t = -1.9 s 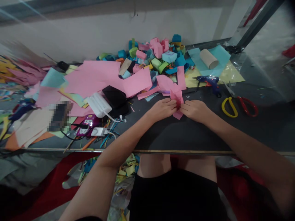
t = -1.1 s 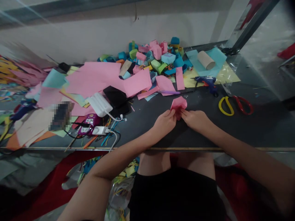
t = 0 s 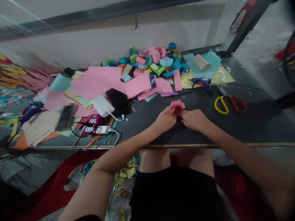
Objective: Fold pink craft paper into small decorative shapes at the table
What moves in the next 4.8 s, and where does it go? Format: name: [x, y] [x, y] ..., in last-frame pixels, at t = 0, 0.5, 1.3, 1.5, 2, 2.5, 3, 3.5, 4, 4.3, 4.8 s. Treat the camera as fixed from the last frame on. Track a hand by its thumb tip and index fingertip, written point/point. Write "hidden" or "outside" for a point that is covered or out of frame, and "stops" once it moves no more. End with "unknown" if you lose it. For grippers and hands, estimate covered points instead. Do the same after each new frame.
pink folded paper box: [177, 107] [176, 103] [174, 98] [174, 98] [173, 97] [173, 96] [173, 96] stops
left hand: [175, 116]/[175, 115] [170, 112]/[173, 114] [172, 103]/[170, 99] [171, 103]/[171, 100] [172, 104]/[171, 100] [172, 103]/[172, 101] [171, 104]/[171, 104] [172, 104]/[172, 106] [173, 107]/[172, 105] stops
right hand: [182, 118]/[178, 113] [182, 112]/[179, 108] [176, 104]/[177, 92] [175, 104]/[178, 94] [174, 104]/[177, 96] [174, 103]/[174, 102] [173, 102]/[174, 103] [174, 103]/[175, 105] [175, 105]/[175, 108] stops

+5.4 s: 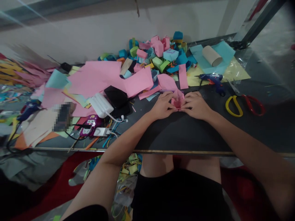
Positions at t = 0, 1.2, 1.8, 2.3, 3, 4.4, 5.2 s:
pink folded paper box: [178, 100] [180, 106] [177, 104] [182, 110] [178, 113] stops
left hand: [177, 109]/[176, 110] [170, 106]/[174, 109] [169, 111]/[174, 110] [168, 107]/[171, 110] [167, 102]/[173, 106] [170, 109]/[174, 108] [173, 110]/[173, 110]
right hand: [178, 108]/[179, 112] [179, 114]/[178, 103] [187, 101]/[180, 101] [192, 98]/[183, 96] [184, 106]/[177, 110] [187, 106]/[178, 107] [182, 110]/[180, 111]

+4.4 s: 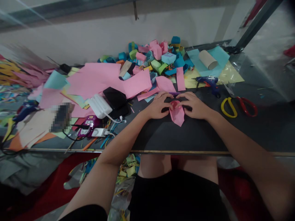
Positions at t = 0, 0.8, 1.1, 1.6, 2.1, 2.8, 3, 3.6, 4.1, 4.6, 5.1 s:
pink folded paper box: [177, 113] [176, 112] [175, 113] [176, 109] [176, 108] [177, 111] [177, 112] [176, 108] [177, 107] [177, 103] [175, 101]
left hand: [168, 110]/[172, 109] [171, 111]/[171, 111] [173, 116]/[172, 112] [173, 109]/[173, 111] [174, 108]/[174, 110] [171, 121]/[174, 118] [172, 121]/[175, 117] [172, 115]/[173, 113] [173, 115]/[175, 113] [174, 107]/[173, 104] [173, 101]/[172, 95]
right hand: [184, 107]/[176, 108] [180, 111]/[178, 112] [179, 112]/[176, 113] [178, 110]/[176, 112] [178, 108]/[179, 111] [182, 119]/[179, 115] [182, 120]/[179, 116] [183, 113]/[178, 111] [182, 115]/[179, 109] [183, 113]/[181, 105] [178, 105]/[177, 93]

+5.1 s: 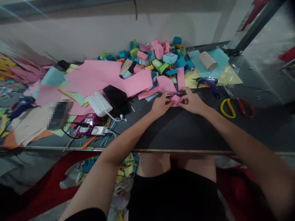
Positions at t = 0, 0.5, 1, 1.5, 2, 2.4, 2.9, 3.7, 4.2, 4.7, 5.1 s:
pink folded paper box: [176, 101] [175, 102] [174, 100] [174, 100] [175, 101] [175, 102] [176, 102] [183, 99] [186, 97] stops
pink square paper sheet: [138, 83] [138, 83] [138, 83] [138, 83] [138, 83] [138, 83] [138, 83] [138, 83] [117, 80] [114, 91] [114, 91]
pink paper strip: [149, 93] [149, 93] [149, 93] [149, 93] [149, 93] [149, 93] [149, 93] [149, 93] [155, 90] [158, 97] [158, 97]
left hand: [174, 101]/[172, 95] [171, 102]/[173, 101] [173, 105]/[173, 105] [175, 104]/[172, 106] [175, 106]/[174, 106] [175, 107]/[172, 106] [176, 109]/[175, 94] [171, 100]/[167, 88] [150, 89]/[145, 83] unknown
right hand: [178, 105]/[178, 93] [178, 107]/[177, 98] [176, 103]/[175, 105] [177, 104]/[177, 105] [177, 105]/[176, 106] [176, 107]/[176, 107] [185, 98]/[180, 94] [188, 87]/[176, 95] [192, 85]/[179, 93] stops

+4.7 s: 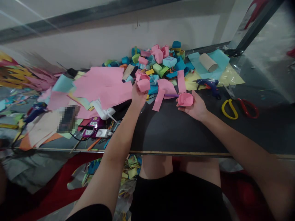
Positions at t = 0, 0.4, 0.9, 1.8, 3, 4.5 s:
pink folded paper box: [185, 99] [185, 100] [184, 99] [184, 101] [173, 103] [173, 103]
small pink paper box: [149, 88] [150, 86] [152, 90] [184, 99] hidden hidden
pink square paper sheet: [116, 95] [116, 95] [116, 95] [116, 95] [120, 94] [125, 93]
right hand: [192, 86]/[179, 95] [191, 87]/[178, 95] [185, 93]/[179, 97] [189, 89]/[179, 96] [181, 102]/[180, 96] [180, 102]/[180, 97]

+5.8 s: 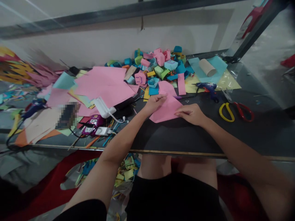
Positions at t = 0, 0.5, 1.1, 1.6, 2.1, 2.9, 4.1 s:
pink square paper sheet: [167, 109] [173, 111] [175, 114] [176, 115] [176, 116] [182, 105] [173, 96]
right hand: [175, 113]/[175, 115] [177, 106]/[178, 99] [177, 104]/[176, 104] [177, 104]/[176, 106] [176, 105]/[176, 106] [191, 94]/[188, 98] [185, 97]/[184, 98]

